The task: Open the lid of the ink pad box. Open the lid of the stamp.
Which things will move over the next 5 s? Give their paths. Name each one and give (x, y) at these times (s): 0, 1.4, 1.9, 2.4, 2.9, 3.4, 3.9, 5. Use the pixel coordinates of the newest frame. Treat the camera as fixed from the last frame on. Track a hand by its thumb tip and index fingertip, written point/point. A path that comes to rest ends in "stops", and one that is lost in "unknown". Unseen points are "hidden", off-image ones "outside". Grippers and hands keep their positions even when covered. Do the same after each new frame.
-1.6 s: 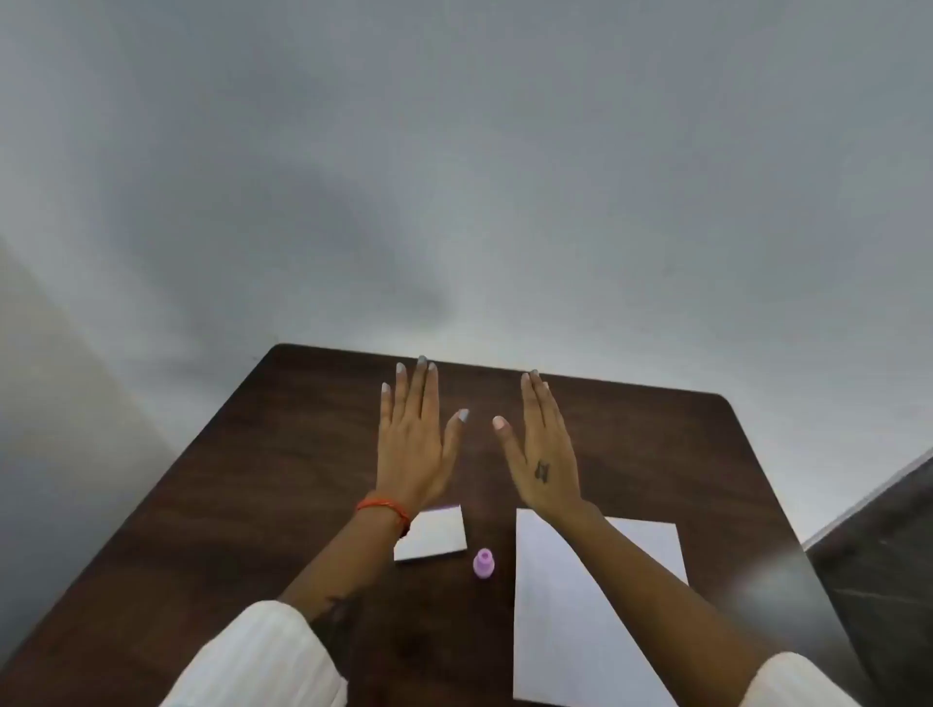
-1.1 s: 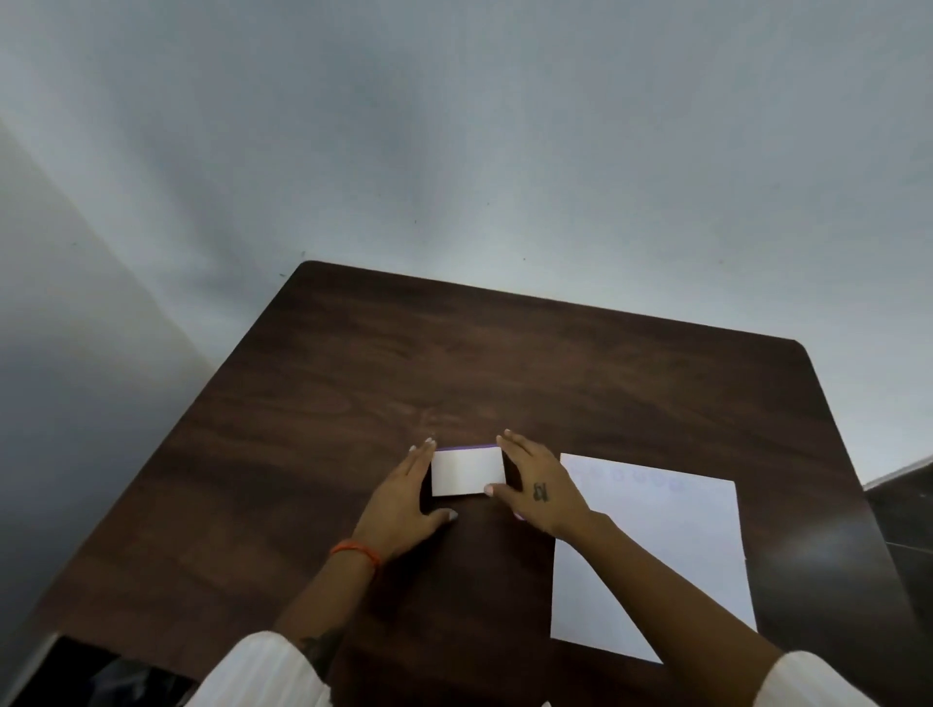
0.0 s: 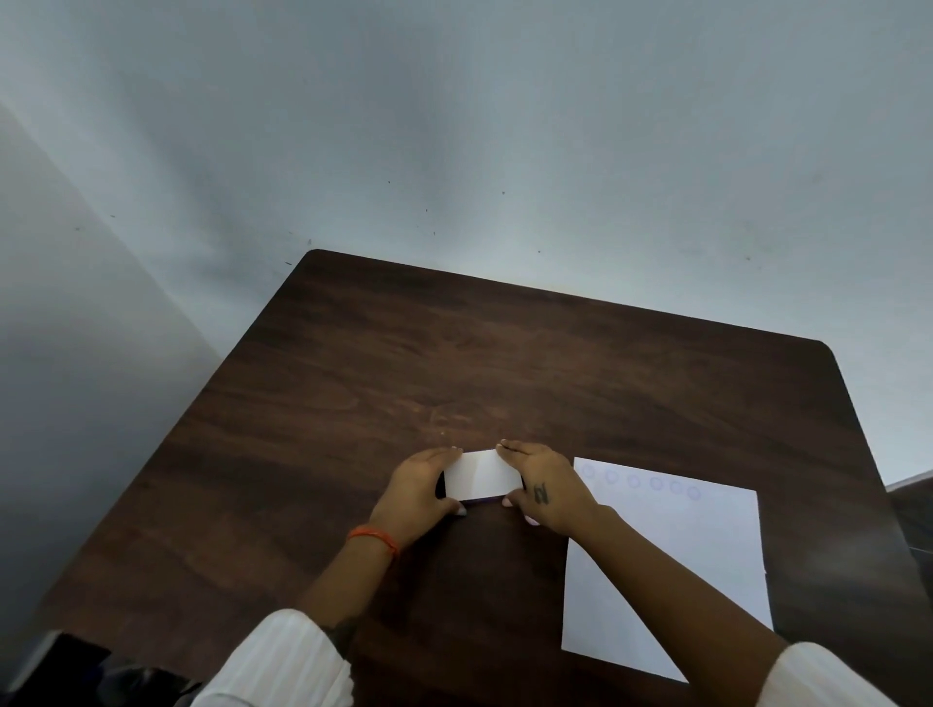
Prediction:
white ink pad lid: (481, 475) (392, 489) (384, 489) stops
small pink stamp: (538, 509) (538, 509) (538, 509) (539, 508) (544, 505) (557, 508) (555, 514) (566, 510)
left hand: (462, 507)/(457, 443) (378, 528)/(365, 463) (490, 497)/(472, 420) (536, 527)/(540, 493) stops
right hand: (504, 493)/(500, 436) (417, 506)/(396, 456) (503, 450)/(518, 399) (534, 507)/(539, 494) (538, 501)/(536, 500) (553, 499)/(554, 496) (549, 506)/(555, 503) (566, 506)/(567, 493)

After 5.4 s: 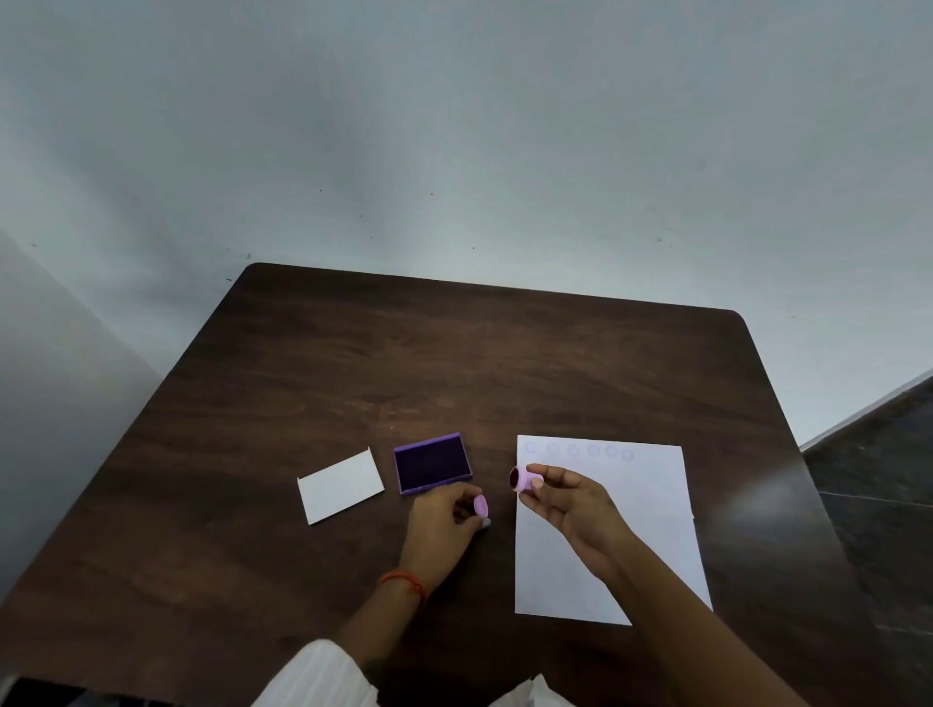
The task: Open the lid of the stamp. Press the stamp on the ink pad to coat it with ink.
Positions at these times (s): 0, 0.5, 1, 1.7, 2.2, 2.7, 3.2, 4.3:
small pink stamp: (526, 480) (523, 478) (467, 460) (449, 450) (444, 448) (423, 457) (409, 468) (411, 477)
left hand: (484, 516)/(484, 491) (470, 516)/(460, 476) (409, 492)/(381, 440) (413, 490)/(394, 438) stops
right hand: (527, 483)/(523, 469) (528, 483)/(520, 472) (473, 470)/(461, 454) (455, 457)/(444, 441) (450, 455)/(439, 441) (416, 451)/(419, 447) (409, 486)/(405, 448) (418, 512)/(405, 474)

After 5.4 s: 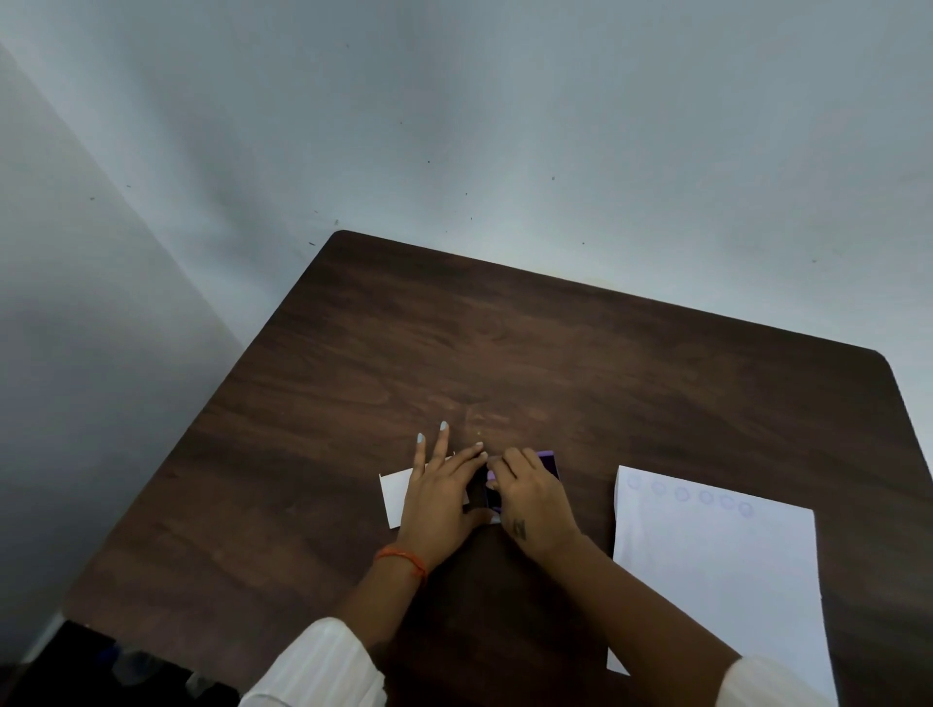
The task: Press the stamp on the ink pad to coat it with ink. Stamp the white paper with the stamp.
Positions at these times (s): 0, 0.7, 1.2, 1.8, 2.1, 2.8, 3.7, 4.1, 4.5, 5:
small pink stamp: (493, 478) (493, 488) (558, 467) (784, 568) (847, 556) (790, 518) (747, 505) (749, 505) (748, 504) (811, 501)
left hand: (499, 504)/(488, 444) (494, 501)/(486, 443) (500, 507)/(487, 440) (647, 536)/(641, 469) (719, 561)/(704, 482) (718, 572)/(695, 480) stops
right hand: (489, 512)/(487, 471) (491, 502)/(485, 465) (560, 471)/(549, 463) (785, 572)/(766, 561) (842, 557)/(840, 551) (795, 508)/(787, 509) (742, 506)/(751, 487) (746, 505)/(754, 486) (741, 524)/(752, 501) (808, 490)/(800, 497)

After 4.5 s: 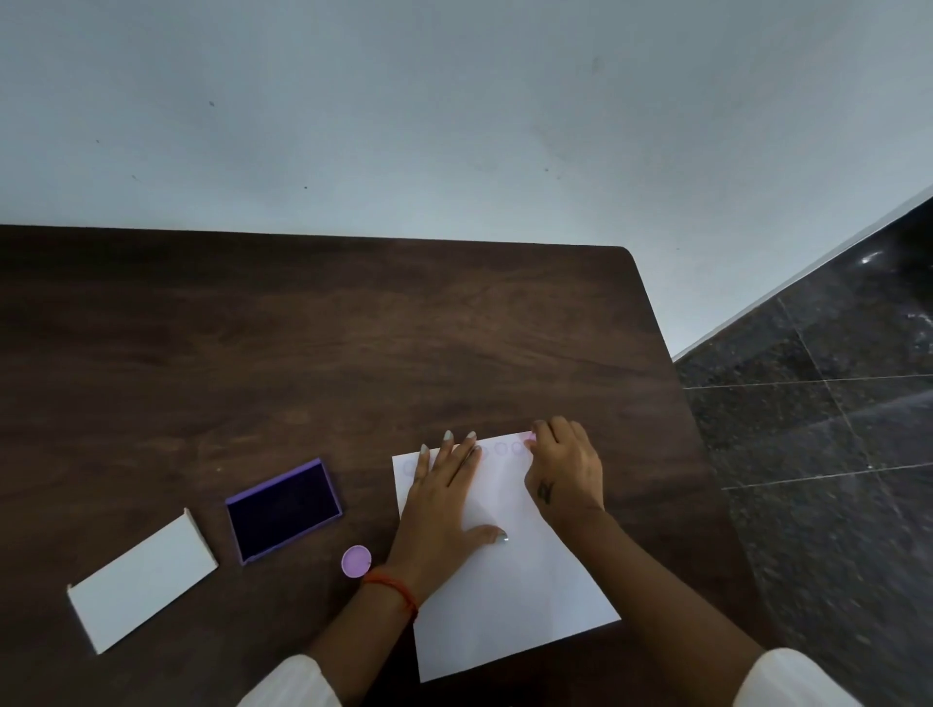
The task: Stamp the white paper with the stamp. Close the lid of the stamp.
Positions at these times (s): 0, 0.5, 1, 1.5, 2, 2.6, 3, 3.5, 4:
small pink stamp: (532, 437) (571, 424) (609, 487) (510, 551) (458, 572) (420, 571) (404, 576) (404, 581) (401, 586)
round pink stamp cap: (356, 561) (356, 561) (356, 561) (356, 561) (357, 563) (385, 587) (378, 592) (386, 597) (387, 600)
left hand: (508, 515)/(479, 433) (508, 520)/(477, 435) (501, 505)/(473, 431) (378, 589)/(343, 526) (370, 573)/(353, 538) (389, 598)/(384, 556) (389, 601)/(386, 564) (397, 601)/(390, 578) (400, 613)/(395, 592)
right hand: (529, 458)/(535, 433) (568, 416)/(564, 423) (609, 489)/(600, 489) (511, 553)/(495, 553) (463, 574)/(450, 573) (413, 569)/(412, 556) (394, 575)/(396, 561) (392, 582)/(399, 574) (403, 577)/(404, 577)

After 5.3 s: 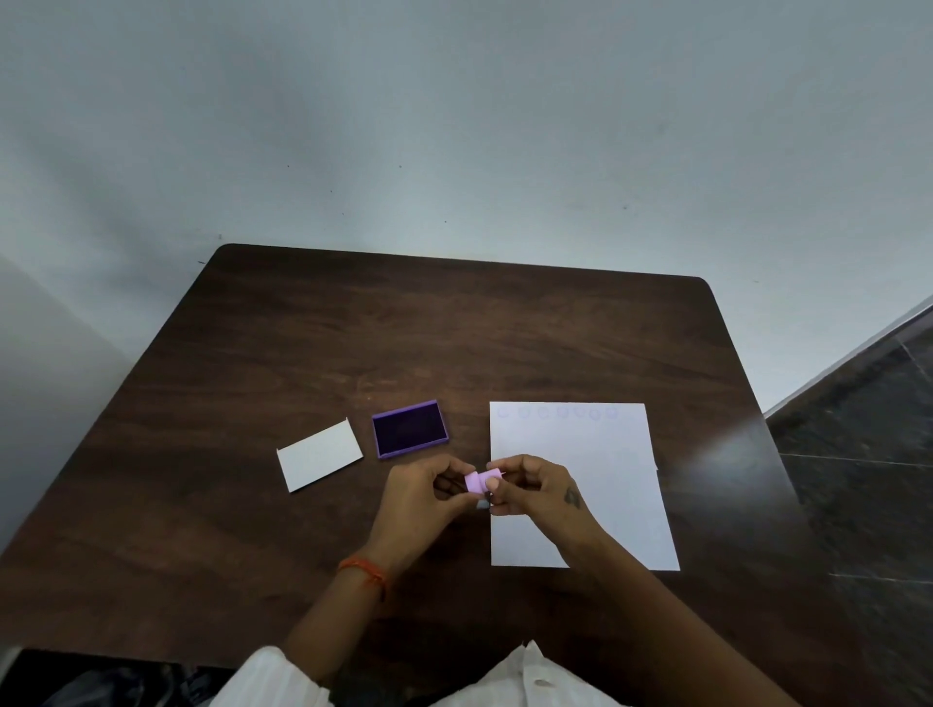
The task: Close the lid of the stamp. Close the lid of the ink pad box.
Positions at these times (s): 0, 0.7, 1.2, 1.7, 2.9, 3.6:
white ink pad lid: (319, 456) (319, 456) (319, 456) (328, 451) (411, 431) (415, 434)
small pink stamp: (488, 480) (476, 448) (462, 453) (460, 451) hidden hidden
round pink stamp cap: (472, 483) (462, 451) (457, 461) hidden hidden hidden
left hand: (482, 489)/(477, 470) (458, 482)/(447, 429) (440, 478)/(433, 434) (334, 470)/(313, 419) (393, 446)/(378, 395) (398, 447)/(383, 402)
right hand: (485, 473)/(488, 471) (464, 449)/(466, 445) (441, 433)/(452, 446) (344, 451)/(342, 403) (428, 441)/(418, 394) (430, 441)/(422, 398)

